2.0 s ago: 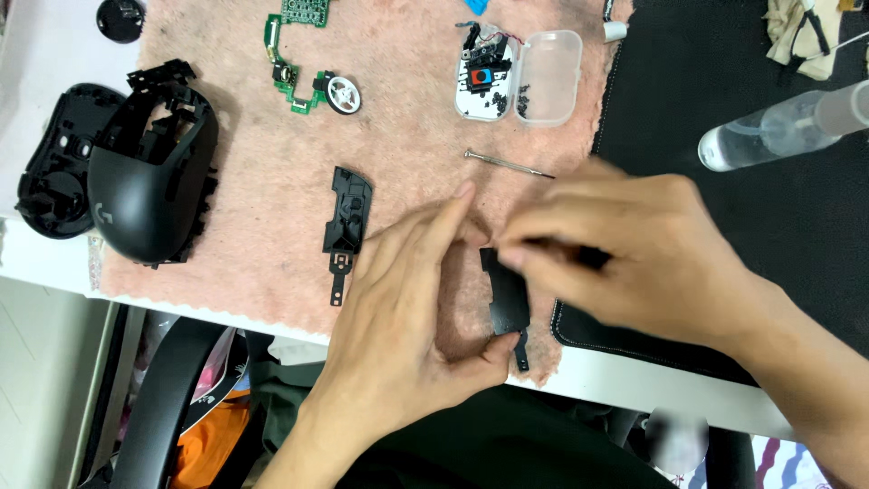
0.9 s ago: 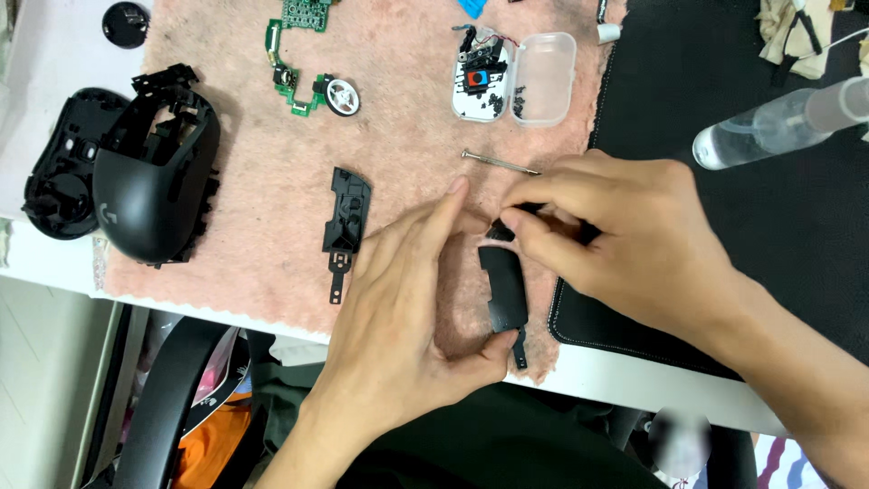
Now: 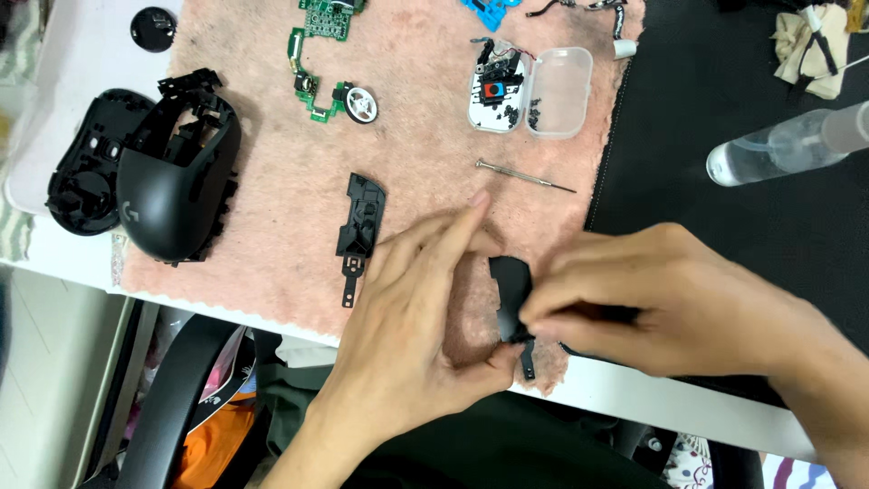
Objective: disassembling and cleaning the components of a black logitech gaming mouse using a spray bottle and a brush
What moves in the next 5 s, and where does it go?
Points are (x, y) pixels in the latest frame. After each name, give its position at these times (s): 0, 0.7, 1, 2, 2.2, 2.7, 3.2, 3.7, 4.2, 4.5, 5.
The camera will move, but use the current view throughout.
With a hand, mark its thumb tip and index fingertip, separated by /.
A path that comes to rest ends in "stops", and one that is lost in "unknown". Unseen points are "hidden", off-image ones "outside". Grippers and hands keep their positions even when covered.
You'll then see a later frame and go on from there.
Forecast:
small black brush: (573, 315) (574, 329) (577, 337) (558, 311) (566, 293) (568, 288) (566, 268) (566, 266) (558, 249) stops
left hand: (510, 353)/(482, 196) (514, 352)/(492, 201) (516, 355)/(494, 204) (516, 349)/(495, 203) (516, 350)/(493, 205) (514, 351)/(495, 204) (515, 348)/(493, 203) (517, 348)/(493, 203) (519, 351)/(492, 205) (518, 351)/(491, 204) (528, 347)/(488, 198)
right hand: (538, 330)/(528, 328) (547, 317)/(545, 331) (552, 324)/(550, 343) (523, 311)/(516, 307) (533, 291)/(525, 298) (535, 280)/(534, 294) (534, 273)/(528, 267) (528, 260)/(533, 273) (533, 247)/(527, 257) (522, 255)/(516, 253) (527, 255)/(512, 246)

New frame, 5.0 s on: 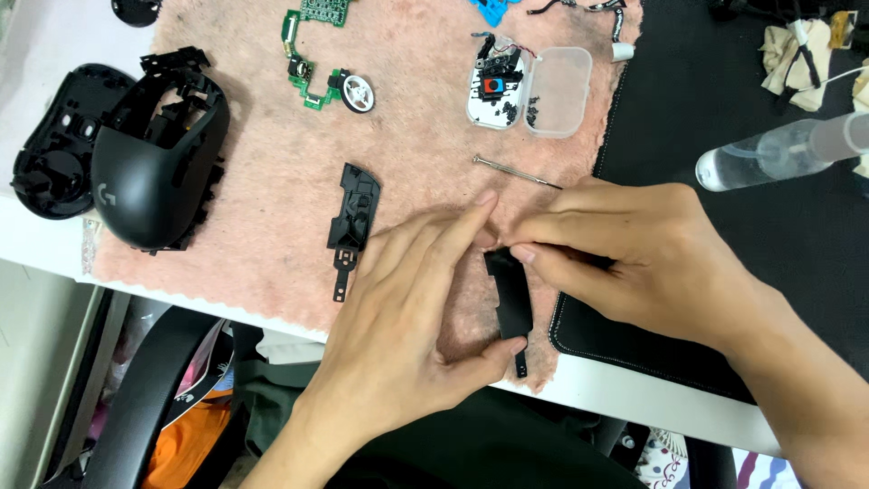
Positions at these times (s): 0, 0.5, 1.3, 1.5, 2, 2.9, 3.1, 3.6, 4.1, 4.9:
black mouse button cover: (512, 303) (512, 303) (512, 302) (510, 303) (508, 303) (490, 266) stops
small black brush: (555, 250) (545, 255) (568, 273) (593, 292) (586, 313) (580, 260) (576, 277) (528, 283) hidden hidden
left hand: (523, 345)/(489, 193) (522, 344)/(489, 196) (516, 343)/(493, 196) (516, 341)/(487, 194) (499, 351)/(491, 198) (509, 307)/(458, 202) (506, 308)/(477, 207) (496, 289)/(474, 187) (494, 290)/(467, 181) (496, 291)/(465, 182)
right hand: (525, 252)/(510, 242) (521, 261)/(507, 255) (533, 286)/(522, 282) (565, 291)/(552, 299) (556, 311)/(578, 337) (578, 262)/(569, 252) (584, 293)/(557, 277) (552, 286)/(542, 289) (535, 293)/(524, 299) (548, 332)/(547, 327)

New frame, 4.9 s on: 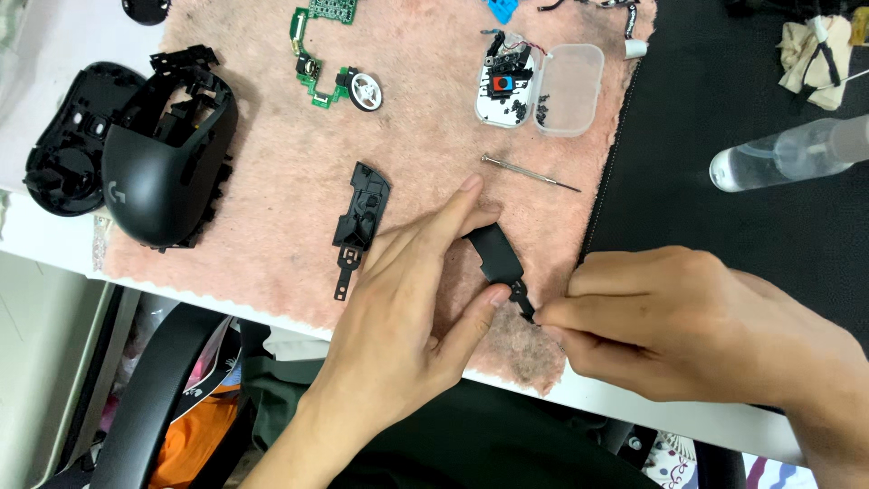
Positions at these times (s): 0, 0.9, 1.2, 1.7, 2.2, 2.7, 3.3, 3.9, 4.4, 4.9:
black mouse button cover: (501, 265) (501, 265) (502, 265) (498, 267) (488, 311) (241, 216) (382, 216) (384, 222) (392, 217) (392, 217)
black mouse button cover: (360, 221) (360, 221) (360, 221) (360, 221) (360, 221) (360, 221) (432, 207) (436, 213) stops
small black brush: hidden hidden hidden (600, 294) (530, 241) hidden hidden (526, 248) (547, 256) (547, 256)
clear spray bottle: (794, 153) (794, 153) (794, 153) (794, 153) (794, 153) (794, 153) (794, 153) (794, 153) (794, 153) (856, 160)
left hand: (505, 293)/(474, 183) (504, 293)/(477, 189) (504, 295)/(479, 188) (499, 301)/(484, 198) (460, 315)/(526, 227) (218, 281)/(9, 69) (365, 262)/(341, 136) (363, 276)/(376, 123) (367, 270)/(389, 107) (322, 294)/(328, 133)
right hand: (556, 334)/(555, 330) (542, 289)/(536, 293) (544, 307)/(529, 303) (573, 293)/(569, 296) (549, 257)/(540, 251) (436, 319)/(388, 288) (454, 304)/(429, 276) (539, 295)/(509, 275) (857, 207)/outside (820, 186)/outside

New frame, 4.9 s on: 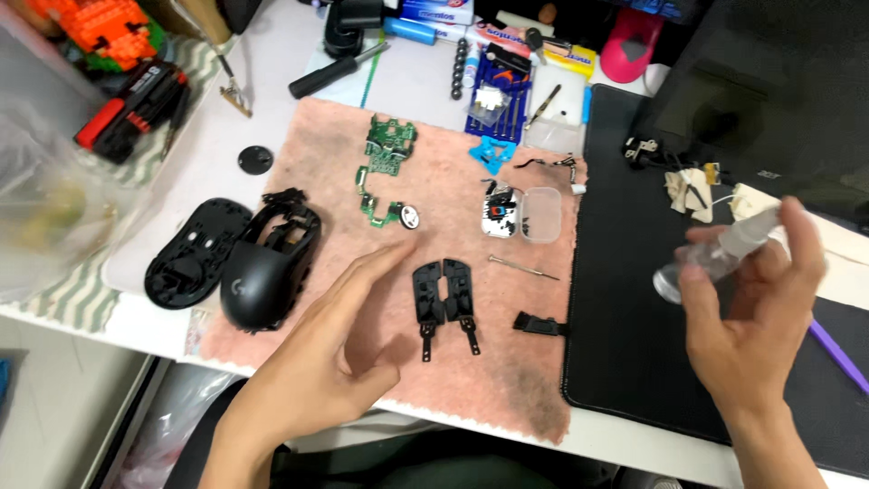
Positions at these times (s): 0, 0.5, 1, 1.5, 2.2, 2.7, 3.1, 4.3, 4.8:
black mouse button cover: (428, 303) (428, 303) (428, 303) (428, 303) (425, 309) (418, 318) (418, 319) (415, 329) (407, 323)
small black brush: (542, 326) (542, 326) (542, 326) (542, 326) (542, 326) (537, 311) (553, 279) hidden (428, 318)
clear spray bottle: (716, 254) (499, 310) (645, 285) (707, 236) (696, 248) stops
left hand: (399, 350)/(415, 244) (381, 331)/(427, 228) (378, 330)/(424, 228) (451, 394)/(437, 246) (444, 384)/(439, 261) (433, 391)/(419, 269) (426, 384)/(415, 264) (405, 394)/(401, 262) (401, 387)/(399, 255)
right hand: (695, 268)/(783, 205) (478, 337)/(459, 299) (594, 307)/(636, 214) (682, 233)/(697, 204) (581, 324)/(586, 295) (539, 316)/(529, 303) (561, 284)/(560, 270) (440, 319)/(410, 333) (435, 349)/(405, 331)

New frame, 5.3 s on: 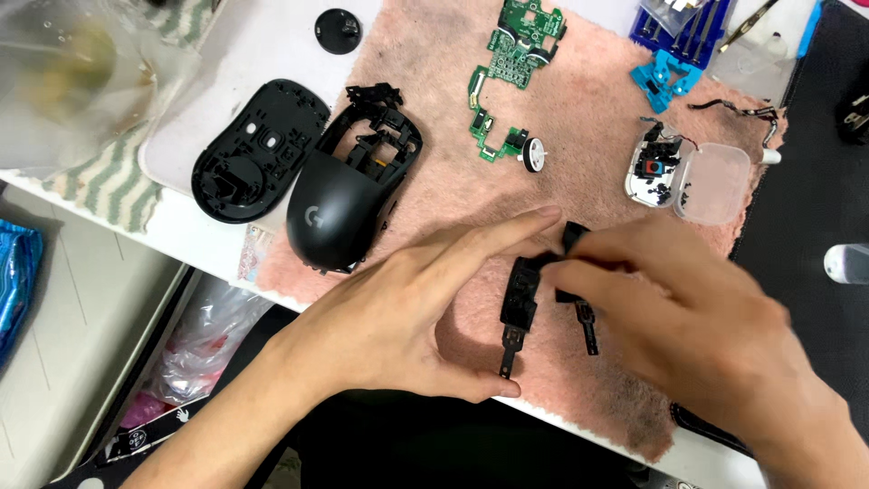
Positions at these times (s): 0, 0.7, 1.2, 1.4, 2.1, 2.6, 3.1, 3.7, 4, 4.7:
black mouse button cover: (520, 304) (530, 283) (542, 285) (531, 324) (508, 327) stops
black mouse button cover: (574, 272) (586, 264) (600, 261) stops
small black brush: (557, 259) (655, 361) (738, 314) (718, 329) (564, 325) (561, 314) (550, 323) (567, 342) (563, 330) (557, 335)
left hand: (518, 395)/(543, 218) (489, 326)/(557, 216) (528, 315)/(576, 205) (499, 339)/(583, 226) (475, 333)/(543, 221) (469, 331)/(532, 231) (469, 330)/(534, 244) (465, 329)/(536, 261) (471, 332)/(539, 257) (468, 331)/(534, 270)
right hand: (612, 262)/(551, 273) (693, 363)/(677, 354) (770, 314)/(758, 303) (736, 334)/(725, 315) (547, 330)/(531, 315) (553, 320)/(535, 304) (559, 327)/(538, 316) (577, 342)/(559, 337) (558, 330)/(540, 321) (541, 337)/(525, 334)

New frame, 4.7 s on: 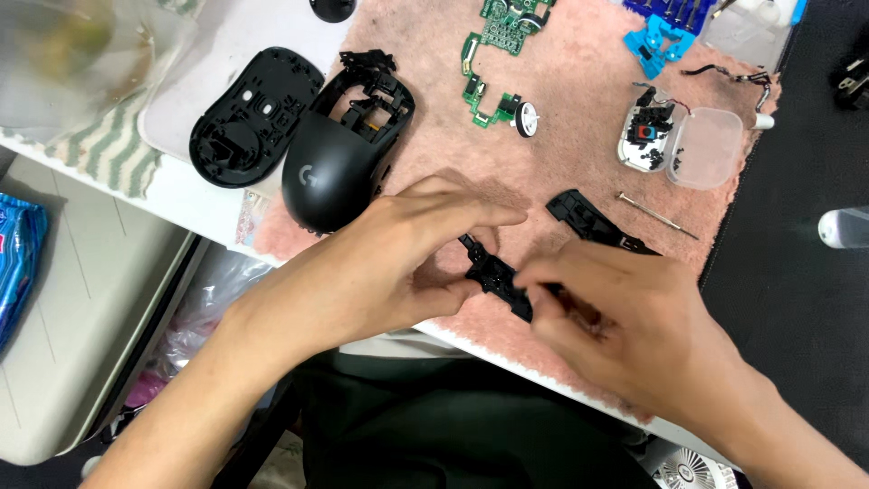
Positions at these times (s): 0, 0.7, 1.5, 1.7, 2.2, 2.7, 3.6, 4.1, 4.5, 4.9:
black mouse button cover: (500, 283) (491, 276) (521, 273) (520, 269) (522, 267) (532, 271) stops
small black brush: (550, 289) hidden hidden hidden hidden hidden hidden (572, 282) (573, 290) (580, 283)
left hand: (463, 288)/(526, 224) (468, 295)/(528, 215) (495, 285)/(549, 223) (514, 294)/(546, 229) (508, 291)/(538, 241) (513, 281)/(539, 253) (512, 283)/(533, 260) (508, 285)/(532, 256) (501, 285)/(539, 223) (496, 289)/(531, 208)
right hand: (535, 293)/(518, 289) (530, 328)/(500, 296) (591, 304)/(535, 280) (579, 310)/(511, 281) (572, 315)/(529, 302) (591, 318)/(543, 307) (589, 284)/(569, 276) (596, 276)/(573, 275) (586, 280)/(573, 282) (581, 283)/(578, 288)

